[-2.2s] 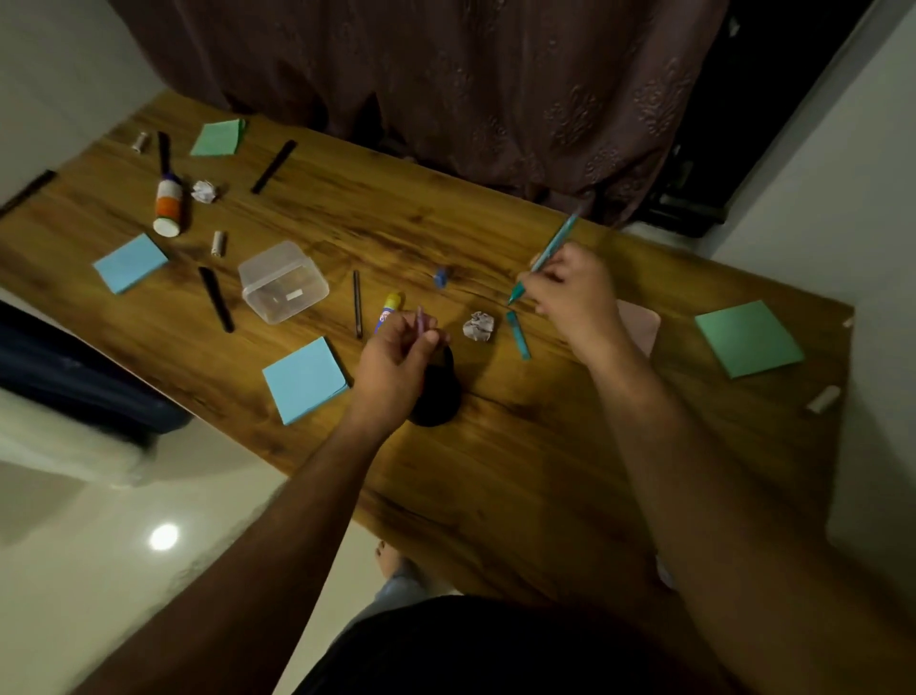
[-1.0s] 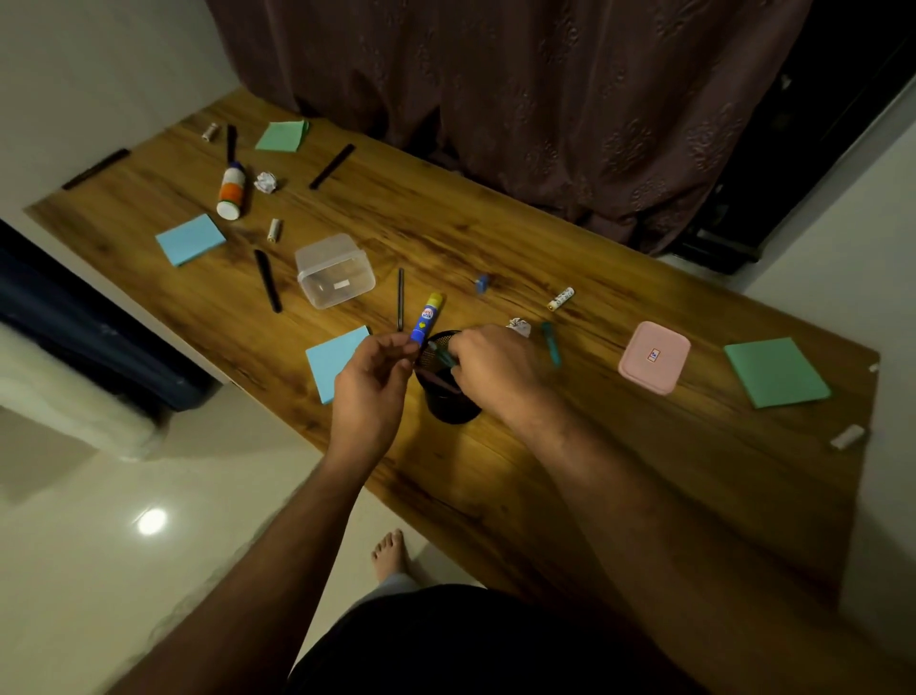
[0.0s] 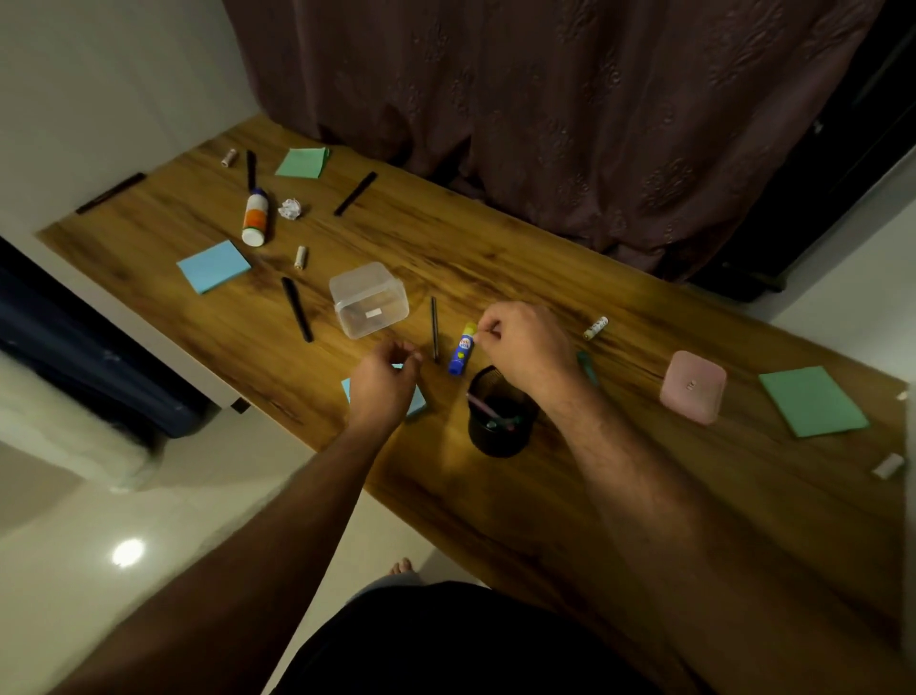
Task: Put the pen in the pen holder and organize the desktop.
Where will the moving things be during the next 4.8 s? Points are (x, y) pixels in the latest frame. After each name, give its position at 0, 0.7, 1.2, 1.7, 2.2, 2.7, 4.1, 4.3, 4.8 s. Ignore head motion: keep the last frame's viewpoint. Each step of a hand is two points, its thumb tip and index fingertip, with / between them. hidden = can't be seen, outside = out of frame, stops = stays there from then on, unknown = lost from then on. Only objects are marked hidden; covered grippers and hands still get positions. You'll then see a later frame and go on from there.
thin dark pencil: (434, 328) (444, 309) (463, 293) hidden hidden hidden hidden hidden hidden
black mesh pen holder: (501, 413) (501, 413) (501, 413) (501, 413) (505, 410) (454, 293) (442, 265) stops
black pen: (298, 308) (298, 308) (298, 308) (298, 308) (298, 308) (298, 308) (248, 261) (228, 212) (206, 214)
left hand: (418, 351)/(419, 350) (427, 324)/(412, 319) (479, 300)/(467, 305) (457, 368)/(453, 379) (450, 365)/(451, 370) (401, 244)/(417, 259) (249, 226)/(257, 233) (222, 186)/(235, 191) (202, 164)/(223, 186)
right hand: (480, 329)/(479, 334) (472, 320)/(475, 324) (474, 322)/(478, 315) (496, 388)/(490, 374) (517, 376)/(520, 374) (473, 265)/(476, 269) (302, 167)/(313, 175) (314, 188)/(325, 196) (336, 194)/(362, 199)

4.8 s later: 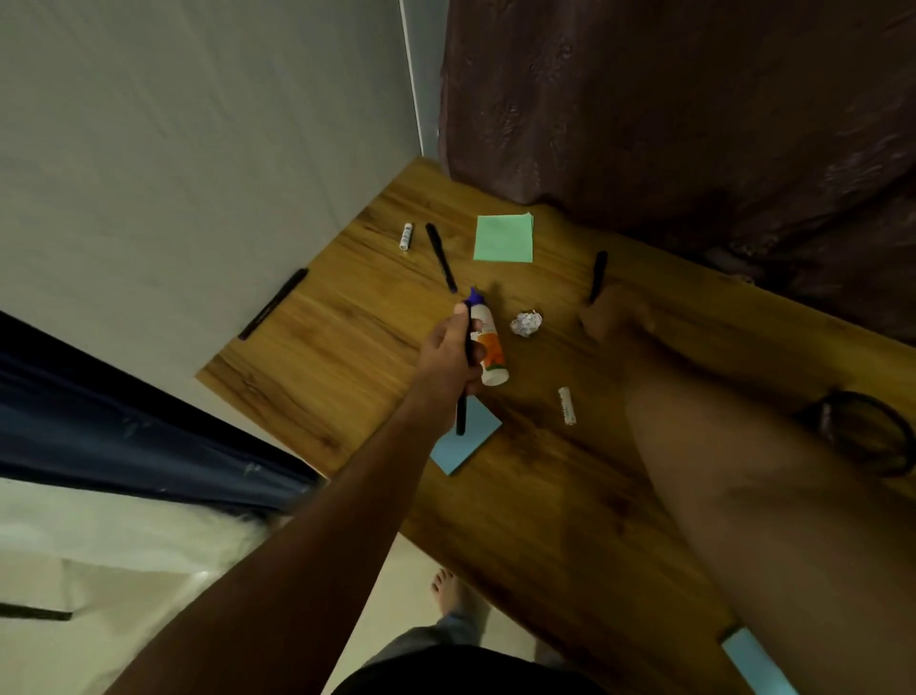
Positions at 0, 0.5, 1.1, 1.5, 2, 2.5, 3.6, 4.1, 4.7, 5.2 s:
black pen: (464, 373) (596, 341) (915, 400) (865, 430) outside (891, 415) hidden hidden hidden hidden
black pen: (597, 281) (631, 321) outside (870, 392) hidden hidden hidden hidden hidden hidden
black pen: (441, 258) (441, 258) (441, 258) (441, 258) (441, 258) (441, 258) (441, 258) (441, 258) (445, 247) (646, 191)
black pen: (273, 304) (273, 304) (273, 304) (273, 304) (273, 304) (273, 304) (273, 304) (279, 304) (302, 292) (503, 230)
left hand: (462, 305)/(480, 326) (634, 285)/(625, 305) outside (889, 365)/outside outside (897, 374)/(871, 353) (308, 295)/(306, 293) (298, 299)/(290, 277) (298, 294)/(300, 269) (498, 231)/(506, 214)
right hand: (584, 297)/(608, 296) (632, 368)/(646, 387) outside (887, 413)/(900, 410) outside (894, 440)/(902, 428) (477, 300)/(486, 301) (445, 254)/(449, 254) (443, 247)/(455, 243) (645, 188)/(652, 185)

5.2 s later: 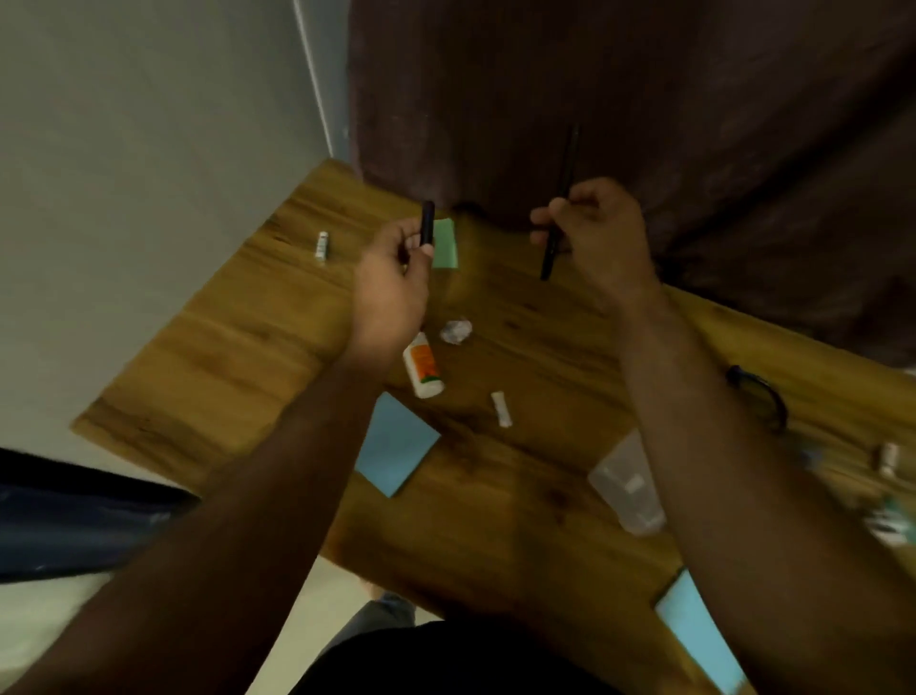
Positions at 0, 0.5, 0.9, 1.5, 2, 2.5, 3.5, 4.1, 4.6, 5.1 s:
black mesh pen holder: (756, 401) (756, 401) (756, 401) (756, 401) (756, 401) (756, 401) (756, 401) (756, 401) (756, 401) (730, 422)
black pen: (560, 203) outside (868, 406) (751, 392) hidden hidden hidden hidden hidden hidden
black pen: (425, 244) (820, 353) (773, 393) hidden hidden hidden hidden hidden hidden hidden
short teal stick: outside outside outside outside outside outside outside outside (901, 433) hidden
small blue sharpener: (810, 456) (810, 456) (810, 456) (810, 456) (810, 456) (813, 461) (803, 430) hidden hidden hidden
left hand: (421, 245)/(426, 226) (816, 345)/(820, 308) (785, 401)/(789, 364) (760, 397)/(757, 376) outside (894, 495)/(882, 459) (891, 465)/(879, 441) (772, 428)/(784, 389) (759, 423)/(763, 390) (772, 444)/(709, 371)
right hand: (557, 200)/(564, 197) (914, 358)/outside (846, 392)/(887, 385) (769, 404)/(774, 392) outside outside outside (842, 406)/(853, 374) (779, 402)/(781, 383) (783, 445)/(790, 382)

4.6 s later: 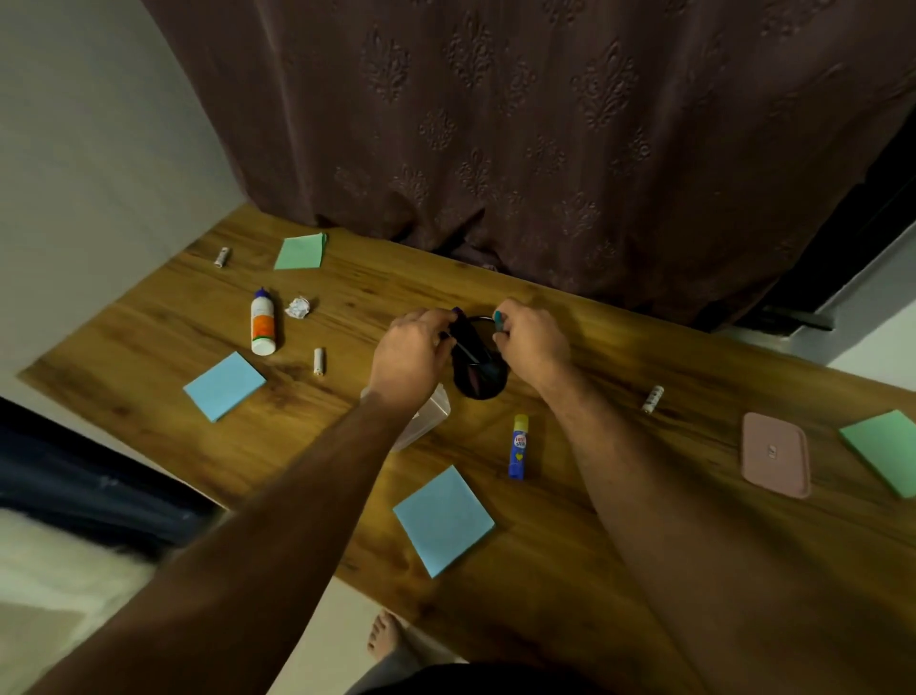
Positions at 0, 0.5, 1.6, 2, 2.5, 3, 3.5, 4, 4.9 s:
black mesh pen holder: (479, 358) (480, 359) (621, 385) (830, 563) outside outside outside outside outside
short teal stick: (498, 321) hidden outside outside outside outside outside hidden hidden
left hand: (448, 339)/(452, 313) (470, 359)/(427, 307) (586, 412)/(599, 354) (803, 609)/(837, 526) outside outside outside outside (813, 661)/(794, 585)
right hand: (494, 332)/(497, 318) (510, 371)/(526, 323) (577, 403)/(639, 382) (786, 588)/(906, 594) outside outside outside outside (825, 668)/(820, 687)

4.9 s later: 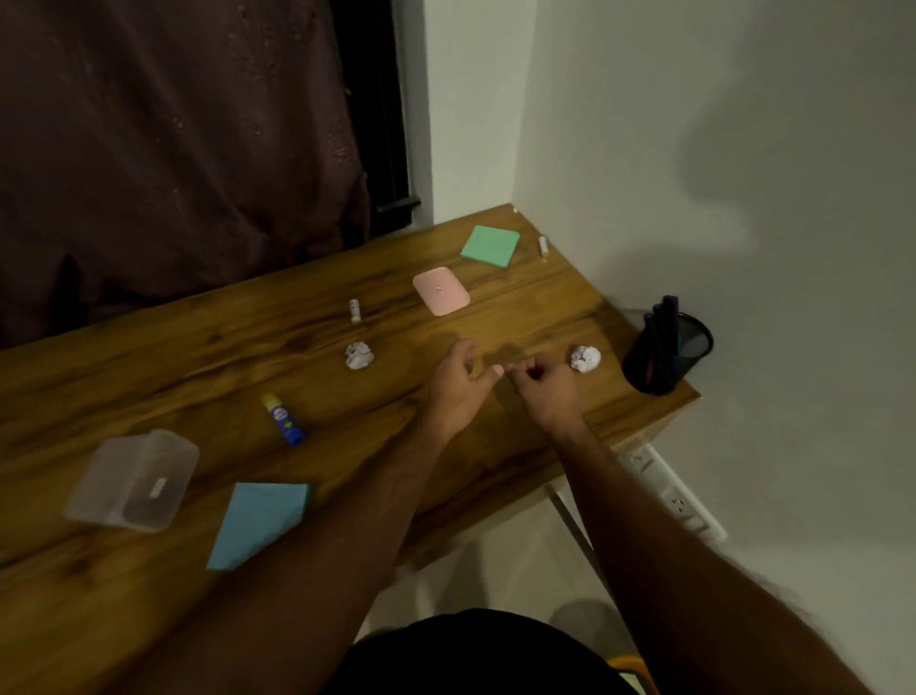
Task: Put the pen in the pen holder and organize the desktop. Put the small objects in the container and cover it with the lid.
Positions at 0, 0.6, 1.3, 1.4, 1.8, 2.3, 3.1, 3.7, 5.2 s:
clear plastic container: (135, 480) (135, 480) (165, 472) (171, 468) (170, 445) (149, 465) (149, 477) stops
white battery: (355, 310) (355, 310) (355, 310) (355, 310) (355, 310) (355, 310) (355, 310) (355, 310) (404, 298)
left hand: (502, 366)/(477, 341) (354, 395)/(340, 376) (150, 466)/(109, 435) (158, 475)/(116, 443) (121, 448)/(108, 437) (92, 472)/(121, 462) (158, 371)/(149, 358) (353, 291)/(334, 287) (405, 278)/(415, 280)
right hand: (511, 366)/(514, 376) (369, 398)/(370, 408) (183, 463)/(203, 452) (184, 468)/(204, 453) (179, 453)/(214, 427) (155, 474)/(163, 450) (263, 405)/(273, 395) (443, 308)/(441, 308) (519, 261)/(521, 268)

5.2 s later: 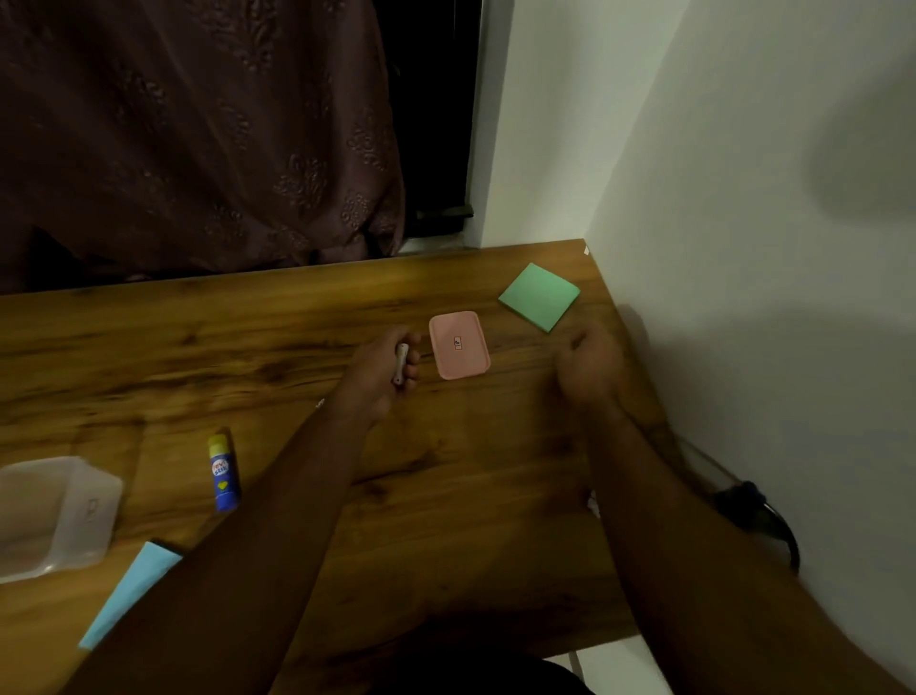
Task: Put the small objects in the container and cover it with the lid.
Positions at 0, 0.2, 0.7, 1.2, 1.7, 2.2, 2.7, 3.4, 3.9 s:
white battery: (399, 364) (367, 374) (89, 461) outside outside (8, 550) (24, 568) stops
white battery: hidden (486, 353) (167, 432) (29, 486) (52, 481) (60, 479) (2, 492) hidden hidden
left hand: (409, 334)/(419, 343) (371, 339)/(385, 350) (84, 413)/(110, 417) outside/(19, 497) (40, 546)/(58, 510) (58, 545)/(64, 535) outside/(9, 477) outside/(3, 503) outside
right hand: (566, 336)/(567, 345) (481, 347)/(495, 326) (171, 420)/(162, 400) (33, 473)/(20, 448) (56, 467)/(43, 443) (70, 470)/(68, 441) (25, 499)/(14, 474) (45, 516)/(43, 509) outside

